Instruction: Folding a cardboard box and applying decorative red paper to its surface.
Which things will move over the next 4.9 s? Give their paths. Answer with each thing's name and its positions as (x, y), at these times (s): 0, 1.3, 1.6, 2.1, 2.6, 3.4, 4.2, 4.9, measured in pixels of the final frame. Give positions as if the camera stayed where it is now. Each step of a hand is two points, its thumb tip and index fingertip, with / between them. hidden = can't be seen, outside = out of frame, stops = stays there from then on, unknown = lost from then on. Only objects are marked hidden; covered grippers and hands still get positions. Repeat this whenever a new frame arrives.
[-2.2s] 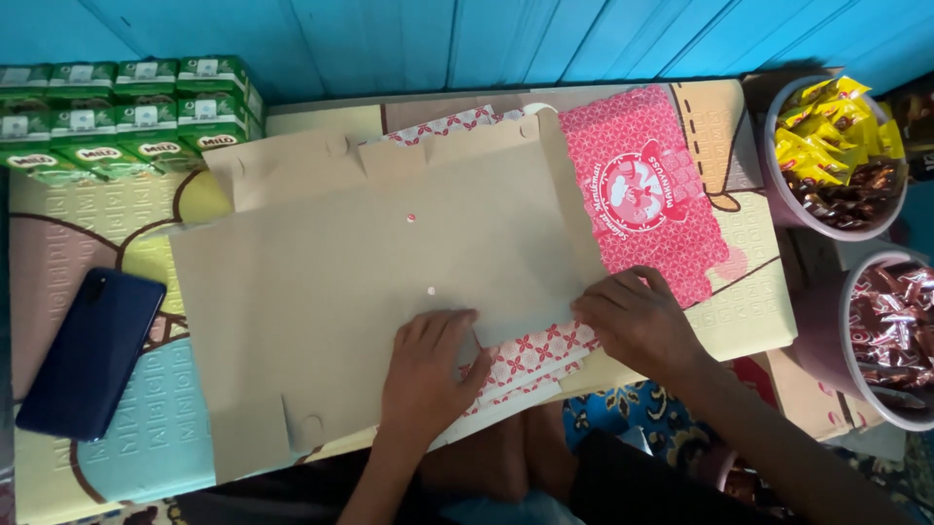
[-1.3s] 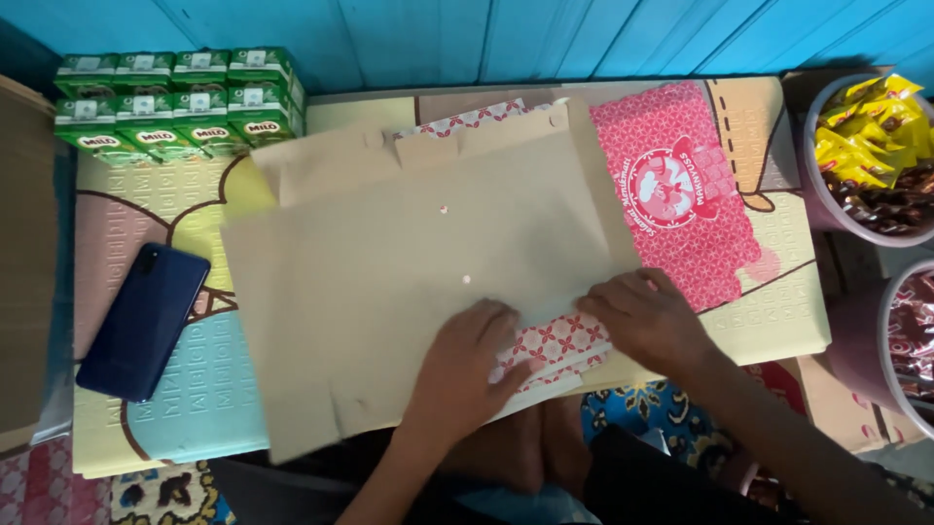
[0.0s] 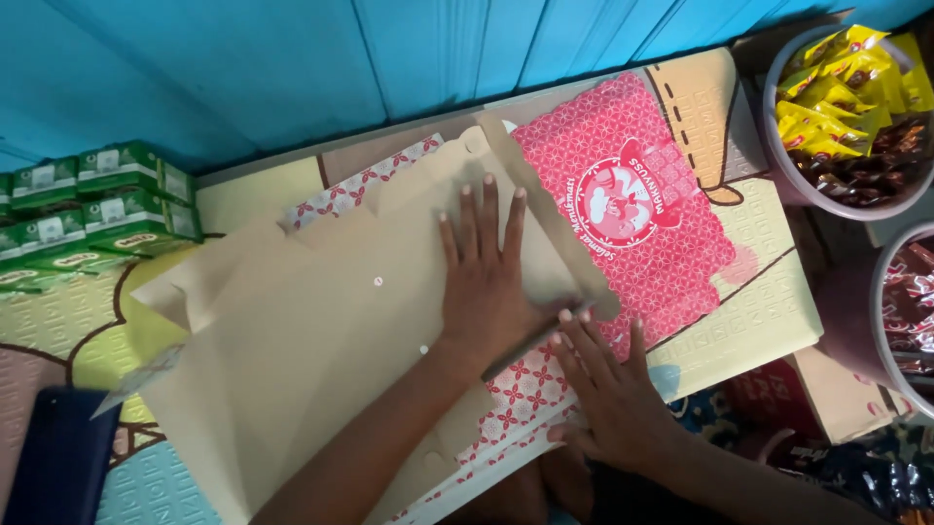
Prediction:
left hand: (585, 301)/(518, 192) (561, 303)/(514, 196) (548, 308)/(514, 199) (538, 315)/(516, 202) (540, 319)/(515, 204) (516, 333)/(482, 216) (499, 340)/(482, 217) (485, 349)/(485, 218)
right hand: (545, 433)/(560, 341) (543, 455)/(539, 363) (541, 455)/(534, 364) (545, 461)/(537, 369) (542, 453)/(535, 365) (533, 444)/(518, 362) (530, 433)/(513, 354) (533, 443)/(522, 366)

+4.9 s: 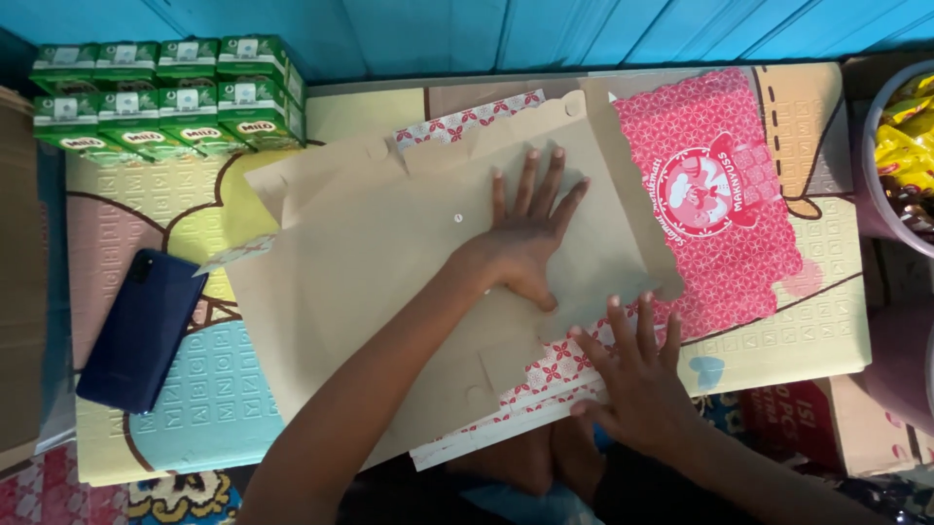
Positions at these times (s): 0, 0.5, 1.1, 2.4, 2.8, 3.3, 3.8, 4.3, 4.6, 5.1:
left hand: (542, 307)/(578, 181) (536, 311)/(577, 182) (526, 314)/(576, 183) (579, 237)/(582, 195) (584, 242)/(580, 201) (583, 241)/(578, 201) (578, 237)/(576, 197) (580, 244)/(576, 198) stops
right hand: (569, 403)/(578, 328) (568, 395)/(574, 316) (573, 394)/(572, 316) (629, 300)/(615, 289) (619, 296)/(614, 285) (572, 317)/(581, 305) (539, 328)/(562, 309) (541, 328)/(569, 300) (547, 319)/(579, 292) (566, 318)/(596, 279)

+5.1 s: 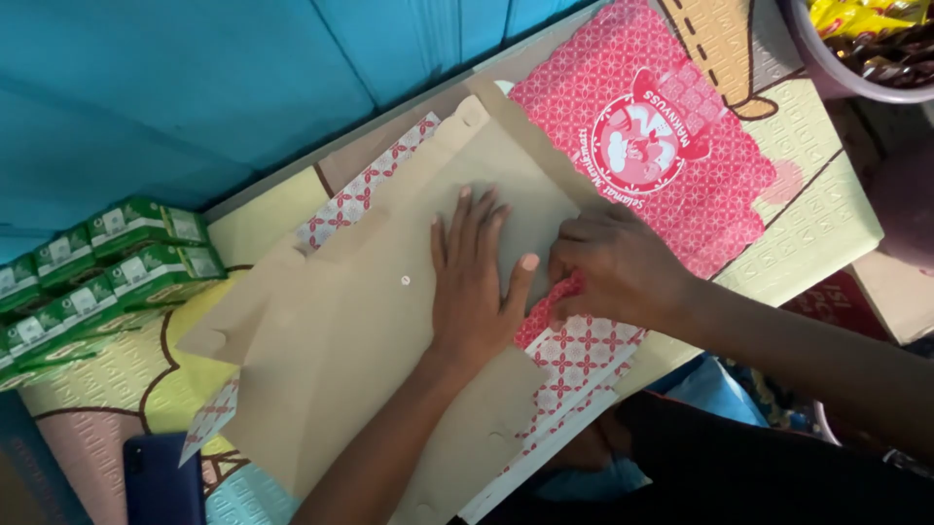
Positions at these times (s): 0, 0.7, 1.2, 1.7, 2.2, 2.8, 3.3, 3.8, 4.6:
left hand: (533, 259)/(511, 208) (536, 260)/(514, 211) (538, 262)/(513, 210) (538, 263)/(513, 209) (539, 265)/(514, 211) (569, 292)/(515, 213) (546, 276)/(516, 213) (541, 274)/(517, 213) (539, 273)/(518, 213)
right hand: (553, 321)/(566, 271) (570, 305)/(590, 254) (580, 294)/(596, 245) (590, 277)/(609, 234) (606, 264)/(617, 220) (588, 287)/(595, 242) (597, 398)/(572, 303) (590, 393)/(566, 290) (567, 381)/(546, 271)

